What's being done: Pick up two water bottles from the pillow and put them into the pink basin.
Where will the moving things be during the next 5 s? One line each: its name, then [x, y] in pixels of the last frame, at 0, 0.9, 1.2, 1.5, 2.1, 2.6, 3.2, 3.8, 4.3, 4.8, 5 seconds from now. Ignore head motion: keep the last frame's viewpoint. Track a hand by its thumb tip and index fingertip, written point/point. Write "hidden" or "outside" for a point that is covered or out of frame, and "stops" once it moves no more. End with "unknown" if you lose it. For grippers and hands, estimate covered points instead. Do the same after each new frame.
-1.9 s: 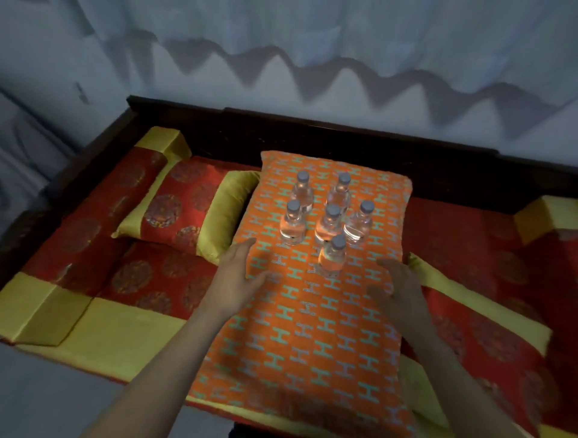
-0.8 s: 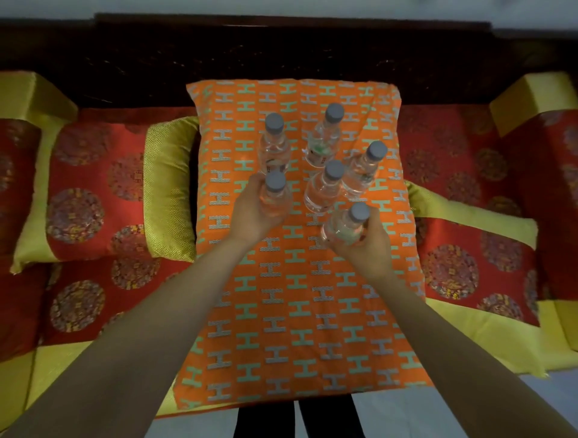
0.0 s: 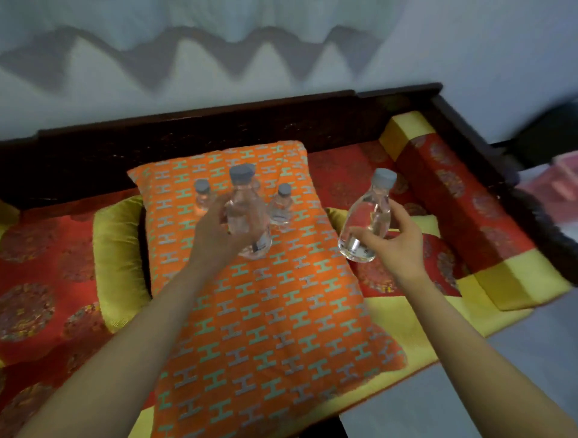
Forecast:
clear water bottle with grey cap: [247, 215] outside outside outside outside outside outside outside [573, 197] outside outside
clear water bottle with grey cap: [367, 219] outside outside outside outside outside outside outside outside outside outside
left hand: [264, 228]/[242, 196] outside outside outside outside outside outside outside outside/[565, 189] outside outside
right hand: [351, 229]/[370, 201] outside outside outside outside outside outside outside outside outside outside

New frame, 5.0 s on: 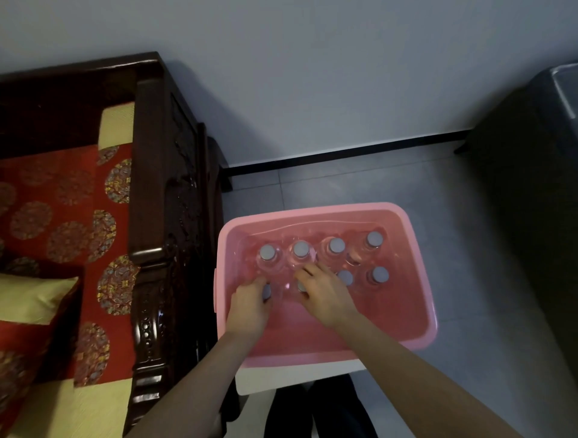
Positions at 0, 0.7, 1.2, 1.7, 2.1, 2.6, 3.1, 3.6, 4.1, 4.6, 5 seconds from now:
left hand: [269, 294]/[268, 290] [279, 262]/[266, 246] outside unknown
right hand: [304, 293]/[301, 285] [328, 256]/[328, 236] [259, 187]/[267, 128] unknown

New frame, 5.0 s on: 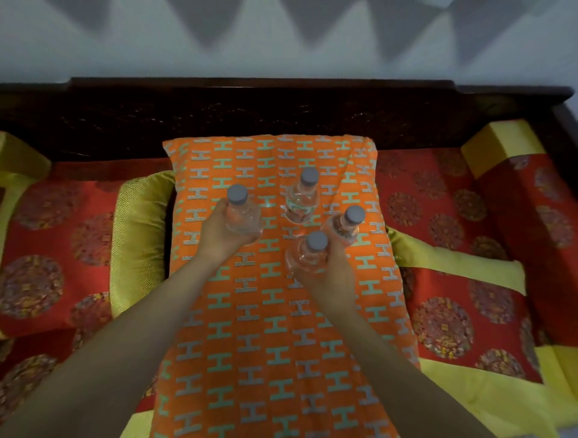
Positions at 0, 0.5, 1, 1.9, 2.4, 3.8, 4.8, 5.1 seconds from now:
clear water bottle with grey cap: [242, 213] [243, 225] [461, 277] outside outside outside outside outside
clear water bottle with grey cap: [309, 254] [381, 259] outside outside outside outside outside outside
left hand: [265, 230]/[242, 202] [270, 248]/[254, 212] [511, 345]/[493, 266] outside outside outside outside outside
right hand: [291, 261]/[315, 234] [369, 275]/[395, 243] outside unknown

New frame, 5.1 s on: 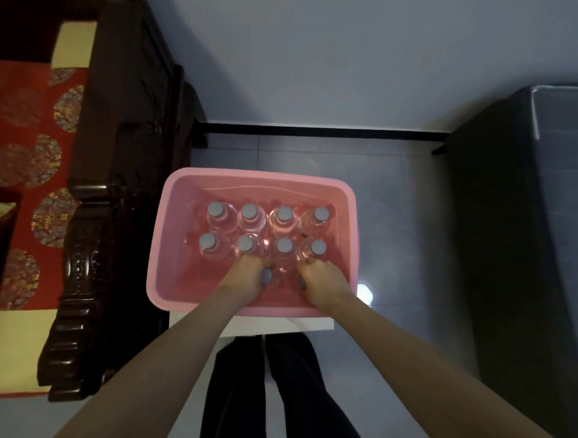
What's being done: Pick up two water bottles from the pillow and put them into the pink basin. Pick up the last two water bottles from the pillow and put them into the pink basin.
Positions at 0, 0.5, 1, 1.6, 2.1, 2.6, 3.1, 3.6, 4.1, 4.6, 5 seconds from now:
left hand: [261, 283]/[273, 271] [272, 283]/[279, 273] [261, 274]/[273, 258] unknown
right hand: [309, 280]/[306, 274] [304, 278]/[296, 273] [318, 267]/[312, 264] outside unknown

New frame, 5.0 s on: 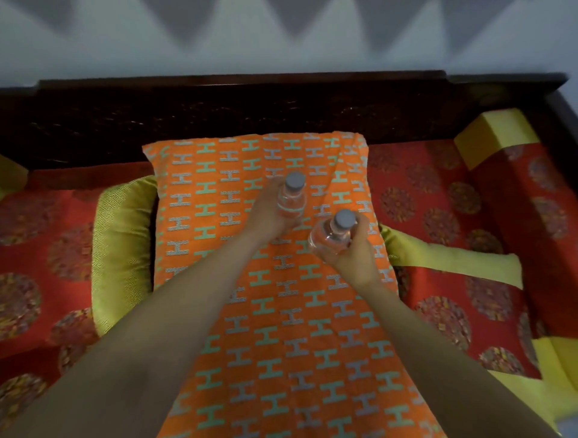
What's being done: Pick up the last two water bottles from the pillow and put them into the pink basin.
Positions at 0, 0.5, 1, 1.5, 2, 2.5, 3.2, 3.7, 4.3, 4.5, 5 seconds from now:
clear water bottle with grey cap: [291, 200] [273, 223] [480, 258] outside outside outside outside outside outside outside outside
clear water bottle with grey cap: [332, 235] [361, 243] outside outside outside outside outside outside outside outside outside
left hand: [304, 218]/[292, 185] [298, 245]/[277, 207] [498, 306]/[492, 242] outside outside outside outside outside outside outside outside
right hand: [312, 248]/[342, 214] [347, 258]/[372, 225] outside outside outside outside outside outside outside outside outside

